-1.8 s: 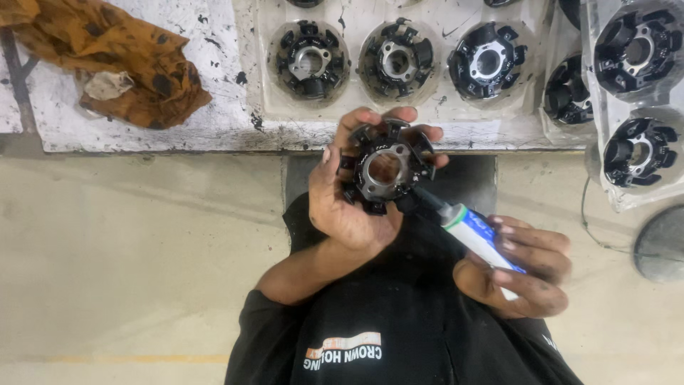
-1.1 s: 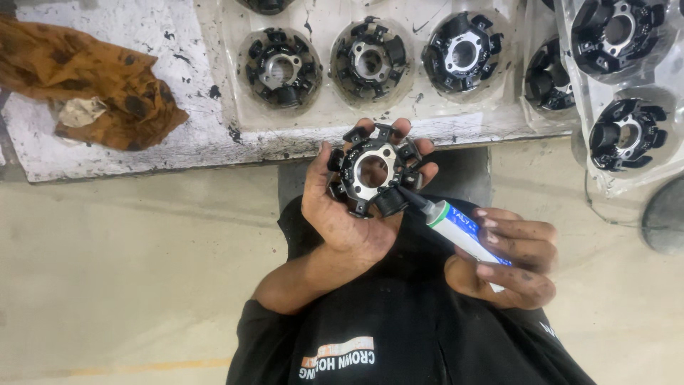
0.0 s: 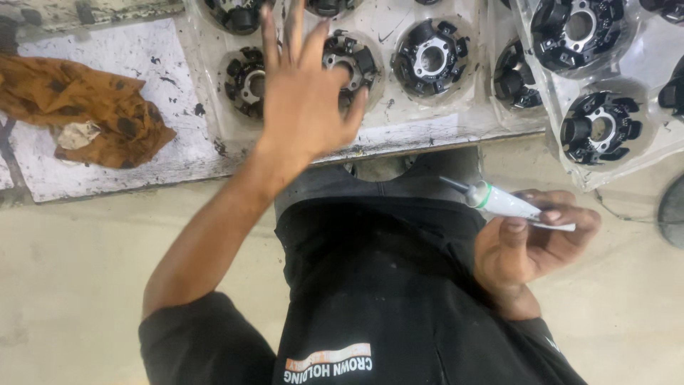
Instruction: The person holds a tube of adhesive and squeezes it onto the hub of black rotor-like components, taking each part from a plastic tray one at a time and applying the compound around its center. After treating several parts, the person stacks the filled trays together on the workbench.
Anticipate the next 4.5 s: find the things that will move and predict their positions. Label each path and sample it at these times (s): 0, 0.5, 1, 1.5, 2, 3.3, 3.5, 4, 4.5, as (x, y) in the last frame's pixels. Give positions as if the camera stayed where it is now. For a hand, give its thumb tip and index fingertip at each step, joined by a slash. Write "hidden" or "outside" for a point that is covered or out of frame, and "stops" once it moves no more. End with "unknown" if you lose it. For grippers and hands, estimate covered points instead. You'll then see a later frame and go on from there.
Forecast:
white and blue adhesive tube: (507, 204) (481, 218) (454, 259) (442, 252) (440, 249) (498, 227) (509, 227) (558, 232) (497, 218)
black rotor with metal hub: (346, 70) (323, 224) (339, 209) (342, 203) (334, 191) (341, 78) (355, 75) (340, 72) (340, 72)
black rotor with metal hub: (432, 58) (432, 58) (432, 58) (432, 58) (432, 58) (432, 58) (432, 58) (466, 91) (365, 176)
left hand: (360, 88)/(337, 79) (319, 258)/(307, 184) (328, 245)/(359, 186) (344, 230)/(367, 184) (304, 201)/(341, 170) (319, 54)/(328, 37) (339, 61)/(347, 40) (479, 127)/(454, 99) (359, 230)/(339, 142)
right hand: (517, 214)/(551, 217) (481, 230)/(519, 226) (458, 272)/(497, 280) (439, 270)/(464, 275) (444, 271)/(468, 275) (505, 234)/(539, 251) (518, 229)/(555, 248) (561, 238)/(596, 251) (494, 227)/(529, 225)

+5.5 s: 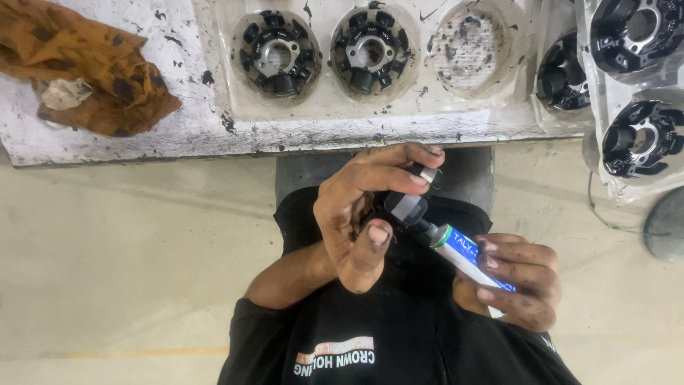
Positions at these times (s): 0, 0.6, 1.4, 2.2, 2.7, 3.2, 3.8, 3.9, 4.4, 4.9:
white and blue adhesive tube: (466, 257) (468, 257) (483, 252) (488, 249) (515, 253) (578, 253) (479, 244) (479, 253) (468, 256) (469, 259)
black rotor with metal hub: (400, 199) (395, 190) (396, 181) (397, 164) (469, 56) (471, 45) stops
black rotor with metal hub: hidden hidden hidden hidden hidden outside (384, 178) (396, 188) (406, 202) (403, 190)
left hand: (381, 225)/(412, 181) (363, 203)/(398, 171) (346, 162)/(392, 140) (343, 139)/(392, 122) (462, 31)/(480, 14) outside (354, 198)/(391, 140) (368, 217)/(403, 168) (397, 229)/(424, 182) (384, 212)/(413, 179)
right hand: (463, 275)/(489, 284) (456, 265)/(482, 285) (472, 268)/(501, 282) (478, 268)/(511, 276) (522, 270)/(554, 286) (582, 266)/(614, 278) (468, 238)/(511, 253) (494, 294)/(511, 292) (456, 265)/(485, 280) (459, 270)/(491, 291)

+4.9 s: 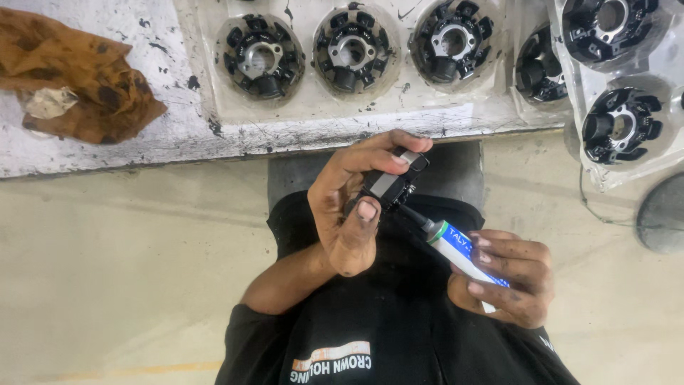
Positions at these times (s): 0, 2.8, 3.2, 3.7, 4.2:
white and blue adhesive tube: (460, 251) (523, 192) (492, 187) (451, 215) (446, 245)
black rotor with metal hub: (389, 184) outside outside outside hidden
black rotor with metal hub: hidden hidden (316, 156) (314, 153) (361, 195)
right hand: (451, 263)/(482, 282) (528, 201)/(555, 206) (499, 200)/(519, 196) (452, 228)/(486, 229) (434, 253)/(470, 267)

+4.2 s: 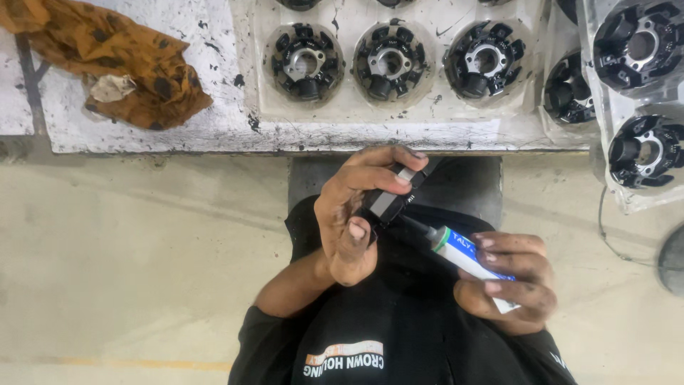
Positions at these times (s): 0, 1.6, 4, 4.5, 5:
white and blue adhesive tube: (467, 257) (472, 249) (505, 204) (464, 250) (466, 271)
black rotor with metal hub: hidden hidden outside (382, 164) (406, 211)
left hand: (356, 226)/(401, 183) (350, 174)/(390, 150) outside (368, 188)/(383, 120) (399, 237)/(424, 195)
right hand: (453, 264)/(491, 280) (466, 270)/(494, 280) (512, 213)/(538, 214) (450, 258)/(484, 267) (452, 282)/(483, 299)

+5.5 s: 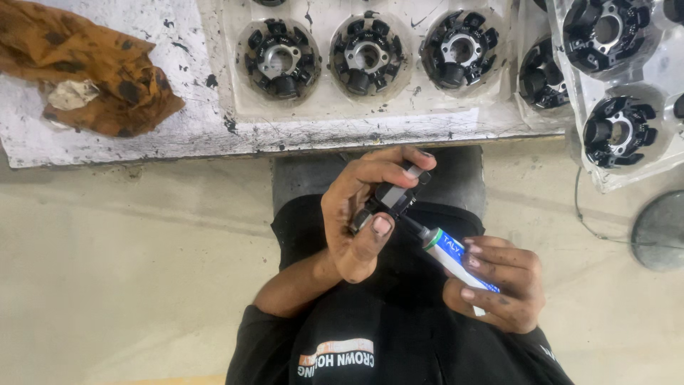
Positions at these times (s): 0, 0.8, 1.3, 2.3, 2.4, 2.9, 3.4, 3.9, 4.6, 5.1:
white and blue adhesive tube: (454, 259) (467, 249) (457, 243) (475, 201) (468, 196) (468, 166) (472, 183) (499, 198) (444, 238) (444, 244)
black rotor with metal hub: (389, 197) (379, 187) (375, 182) hidden hidden hidden hidden hidden hidden hidden
black rotor with metal hub: hidden hidden hidden hidden hidden hidden hidden (326, 126) (366, 184) (379, 187)
left hand: (387, 216)/(407, 176) (333, 179)/(373, 145) (333, 166)/(377, 147) unknown
right hand: (441, 271)/(466, 288) (462, 257)/(494, 277) (451, 249)/(479, 272) (480, 201)/(512, 214) (471, 198)/(501, 209) (470, 169)/(496, 173) (474, 187)/(504, 194) (486, 202)/(519, 218) (436, 241)/(470, 257) (433, 255)/(451, 270)

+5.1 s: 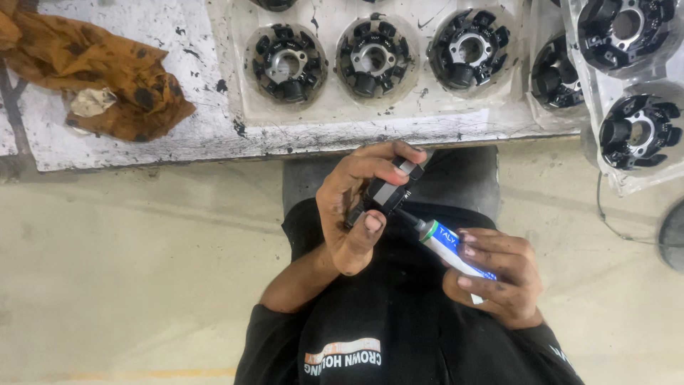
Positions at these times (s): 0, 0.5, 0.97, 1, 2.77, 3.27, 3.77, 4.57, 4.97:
white and blue adhesive tube: (452, 249) (456, 253) (463, 240) (463, 240) (474, 204) (474, 173) (500, 184) (461, 227) (463, 239)
black rotor with metal hub: (385, 191) (388, 189) (375, 184) (375, 186) hidden outside hidden hidden hidden
black rotor with metal hub: hidden hidden hidden hidden hidden hidden outside (368, 158) (394, 178)
left hand: (378, 215)/(400, 174) (370, 208)/(394, 171) (327, 176)/(367, 143) (329, 175)/(370, 143) unknown
right hand: (441, 259)/(459, 276) (443, 266)/(462, 281) (451, 245)/(485, 263) (453, 245)/(487, 264) (475, 206)/(503, 220) (475, 179)/(499, 188) (504, 186)/(532, 199) (453, 237)/(491, 248) (456, 242)/(486, 260)

